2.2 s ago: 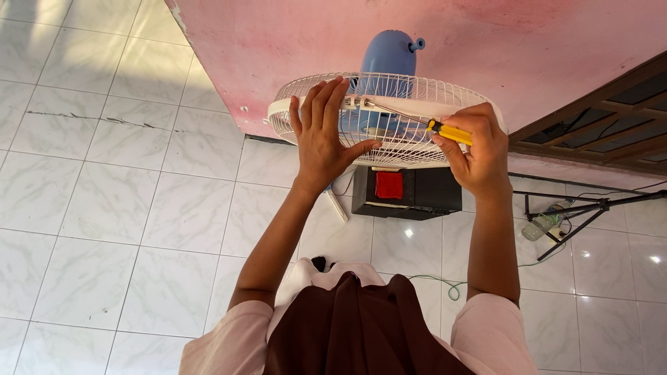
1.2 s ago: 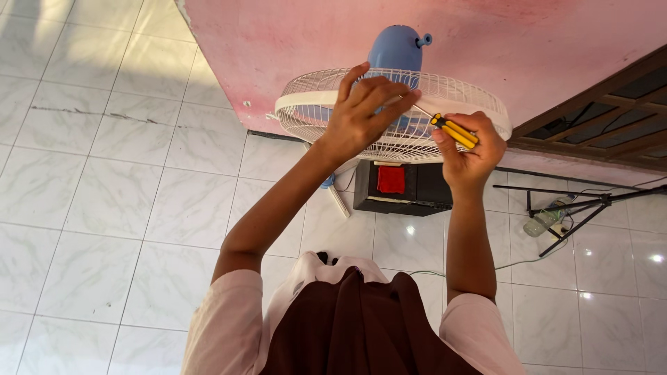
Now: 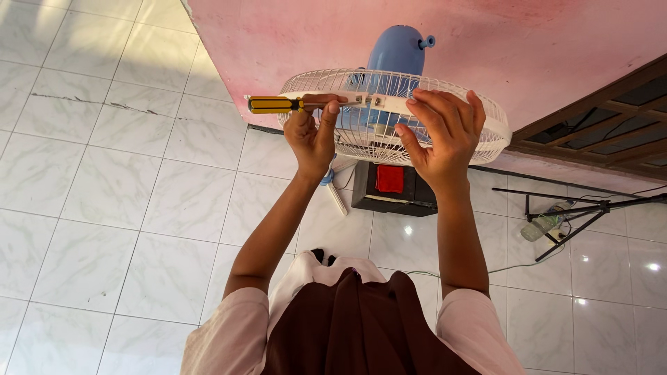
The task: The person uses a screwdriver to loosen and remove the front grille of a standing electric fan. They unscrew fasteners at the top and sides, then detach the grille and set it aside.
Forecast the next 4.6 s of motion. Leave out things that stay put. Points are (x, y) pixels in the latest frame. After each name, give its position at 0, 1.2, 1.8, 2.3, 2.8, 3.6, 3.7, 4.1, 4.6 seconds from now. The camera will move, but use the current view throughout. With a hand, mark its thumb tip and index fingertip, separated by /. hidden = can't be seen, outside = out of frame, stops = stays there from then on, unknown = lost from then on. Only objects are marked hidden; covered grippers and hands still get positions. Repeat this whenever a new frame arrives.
yellow and black screwdriver: (298, 104) (443, 122) (444, 121) (444, 118) (441, 118) (445, 116) (446, 111) stops
left hand: (337, 103)/(336, 100) (380, 146)/(357, 90) (381, 150)/(358, 88) (381, 149)/(358, 86) (380, 146)/(357, 85) (380, 146)/(353, 88) stops
right hand: (393, 124)/(408, 106) (462, 129)/(468, 120) (464, 126)/(467, 117) (464, 123)/(466, 114) (452, 126)/(461, 112) (456, 124)/(476, 113) (457, 116)/(472, 109) (457, 118)/(477, 107) (453, 112)/(467, 108)

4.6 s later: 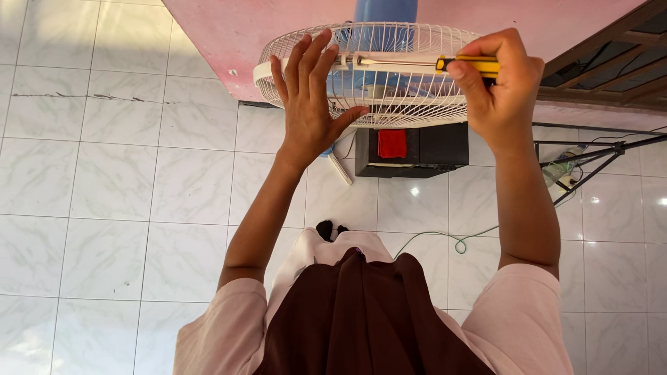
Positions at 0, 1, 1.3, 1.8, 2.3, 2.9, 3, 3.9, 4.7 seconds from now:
left hand: (372, 109)/(332, 48) (377, 109)/(340, 44) (369, 111)/(346, 44) (368, 105)/(350, 41) stops
right hand: (452, 66)/(468, 59) (444, 77)/(460, 83) (466, 74)/(478, 61) (460, 73)/(475, 62) (438, 80)/(466, 65) (443, 80)/(465, 66) (454, 81)/(481, 62) (447, 80)/(468, 51) (454, 83)/(479, 66)

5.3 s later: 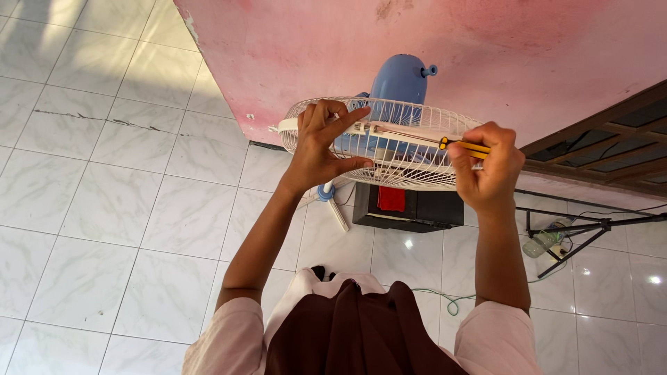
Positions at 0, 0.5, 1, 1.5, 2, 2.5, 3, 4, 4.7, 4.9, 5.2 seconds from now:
yellow and black screwdriver: (442, 143) (439, 144) (438, 144) (438, 143) (436, 147) stops
right hand: (451, 142)/(473, 135) (440, 143)/(459, 147) (451, 138)/(458, 144) (447, 148)/(454, 140) (441, 152)/(453, 143) (457, 138)/(463, 148) (440, 161)/(457, 149) (454, 138)/(461, 151) (441, 147)/(453, 155) (437, 153)/(452, 147) (460, 140)/(453, 146)

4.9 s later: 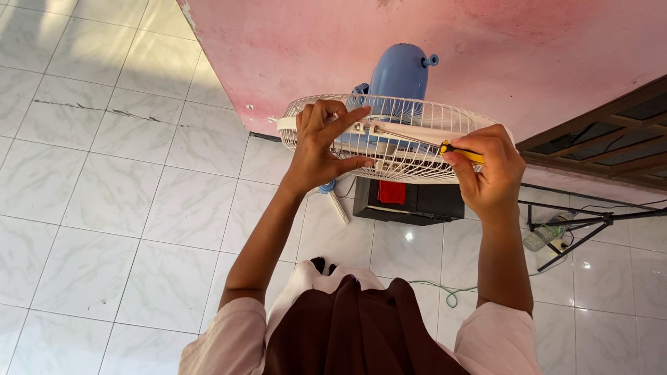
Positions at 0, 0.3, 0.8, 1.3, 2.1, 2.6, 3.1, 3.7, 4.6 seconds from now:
right hand: (442, 150)/(458, 143) (466, 135)/(458, 141) (453, 145)/(455, 138) (438, 145)/(448, 136) (435, 154)/(454, 144) (444, 148)/(453, 148) (446, 150)/(455, 153) (452, 145)/(458, 148) (444, 159)/(456, 156)

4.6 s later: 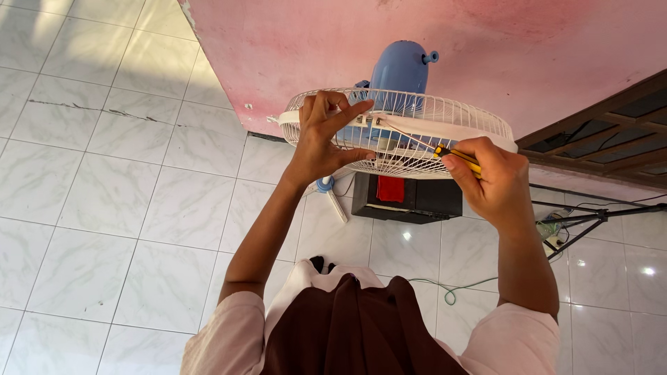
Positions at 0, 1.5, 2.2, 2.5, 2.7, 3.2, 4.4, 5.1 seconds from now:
yellow and black screwdriver: (438, 150) (442, 143) (445, 139) (449, 133) (448, 140) stops
right hand: (448, 154)/(460, 152) (453, 138)/(465, 131) (462, 146)/(473, 138) (481, 128)/(481, 134) (470, 147)/(478, 137) (472, 135)/(467, 133) (449, 150)/(471, 135) (449, 152)/(467, 140)

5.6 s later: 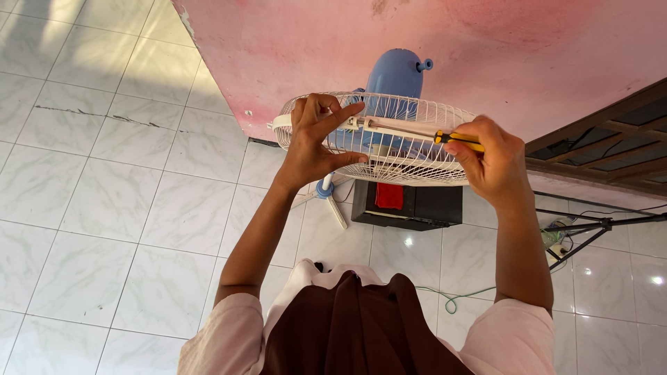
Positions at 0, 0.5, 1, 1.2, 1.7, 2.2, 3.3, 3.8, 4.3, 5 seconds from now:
yellow and black screwdriver: (438, 136) (437, 135) (440, 136) (437, 139) (441, 131) (412, 178) (409, 172) (404, 180) (412, 181) (415, 181)
left hand: (368, 168)/(359, 108) (367, 168)/(359, 108) (367, 168)/(360, 108) (367, 167)/(360, 107) (369, 165)/(361, 105) (368, 163)/(359, 102) (359, 105)/(363, 90) (359, 101)/(355, 85) (366, 109)/(361, 99) (363, 156)/(338, 126)
right hand: (445, 142)/(459, 135) (449, 135)/(453, 125) (440, 145)/(453, 132) (446, 133)/(450, 131) (439, 139)/(444, 119) (408, 168)/(421, 151) (410, 156)/(422, 160) (408, 162)/(419, 166) (413, 169)/(423, 168) (414, 162)/(426, 165)

